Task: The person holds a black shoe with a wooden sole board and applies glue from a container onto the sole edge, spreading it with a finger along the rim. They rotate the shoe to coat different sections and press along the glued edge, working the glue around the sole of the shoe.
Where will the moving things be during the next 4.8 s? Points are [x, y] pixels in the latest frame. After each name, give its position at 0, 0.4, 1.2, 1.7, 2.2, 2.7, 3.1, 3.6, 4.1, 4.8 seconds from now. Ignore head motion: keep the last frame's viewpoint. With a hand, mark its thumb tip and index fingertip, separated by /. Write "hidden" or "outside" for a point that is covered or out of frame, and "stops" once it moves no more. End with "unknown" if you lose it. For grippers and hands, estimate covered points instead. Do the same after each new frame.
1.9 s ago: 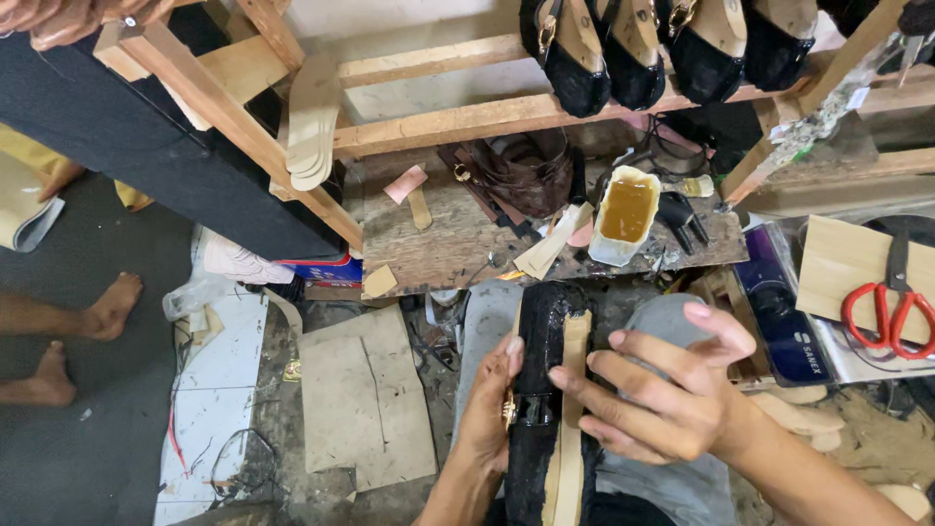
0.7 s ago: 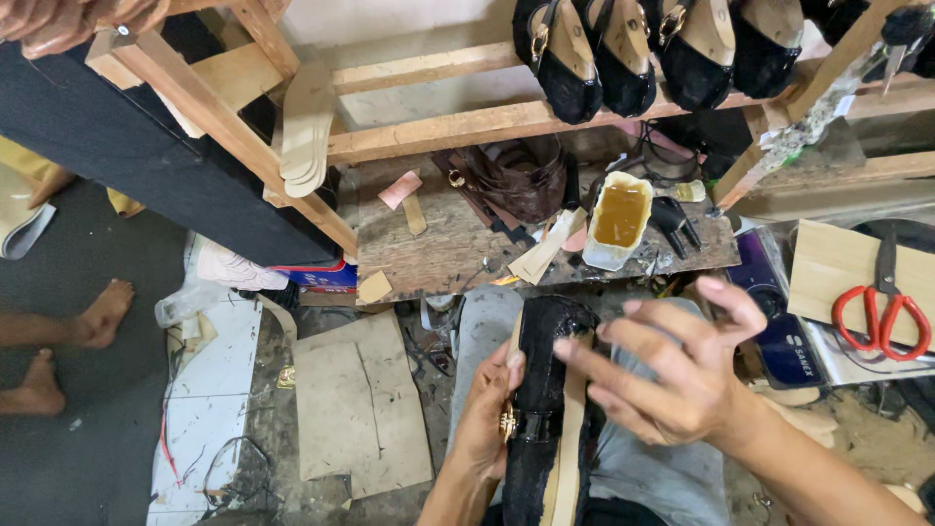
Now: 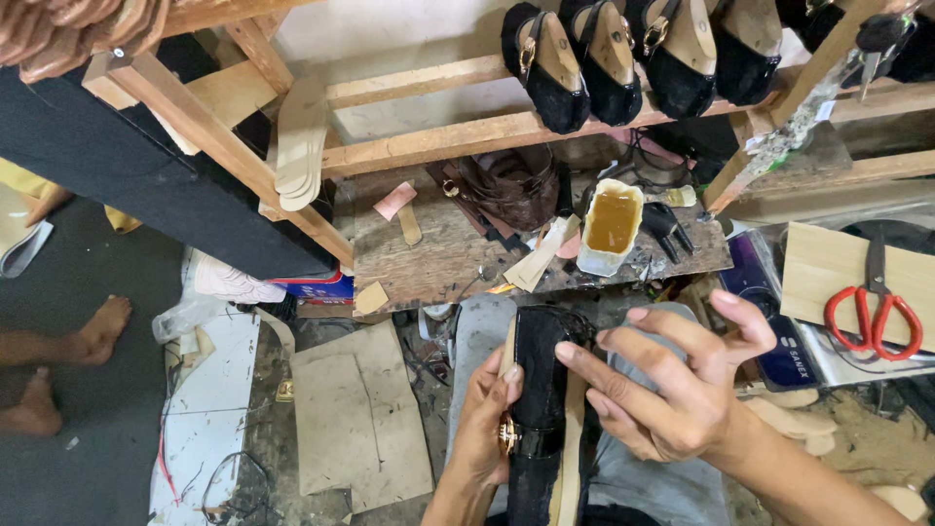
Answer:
black shoe with exposed tan sole board: [551, 430] [551, 427] [530, 432] [498, 405] [516, 410] [543, 410] stops
left hand: [519, 369]/[537, 340] [518, 372]/[541, 334] [492, 381]/[536, 337] [460, 370]/[516, 360] [470, 376]/[500, 349] [501, 368]/[519, 327] stops
right hand: [593, 390]/[572, 347] [604, 396]/[587, 354] [590, 412]/[567, 362] [643, 257]/[617, 221] [642, 263]/[620, 262] [584, 390]/[562, 325] [588, 379]/[571, 327] [585, 399]/[563, 351] [584, 396]/[560, 352] [590, 395]/[555, 358]

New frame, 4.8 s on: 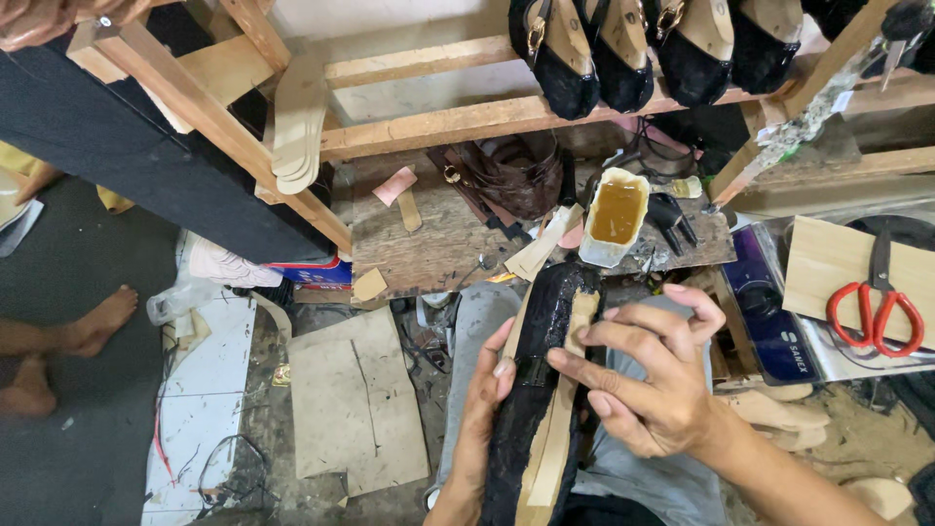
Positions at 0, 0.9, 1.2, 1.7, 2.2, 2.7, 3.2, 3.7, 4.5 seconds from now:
black shoe with exposed tan sole board: [541, 400] [529, 392] [510, 391] [521, 390] [539, 391] [544, 403] [546, 421] [549, 436] [543, 443]
left hand: [500, 361]/[519, 318] [480, 353]/[513, 321] [465, 350]/[522, 343] [474, 354]/[501, 317] [502, 357]/[515, 312] [501, 368]/[522, 319] [501, 385]/[523, 328] [499, 399]/[521, 337] [491, 407]/[513, 344]
right hand: [592, 387]/[558, 350] [611, 356]/[589, 350] [624, 230]/[609, 211] [633, 286]/[608, 274] [592, 382]/[566, 336] [588, 398]/[565, 352] [594, 459]/[564, 415] [591, 507]/[561, 452] outside/[533, 499]

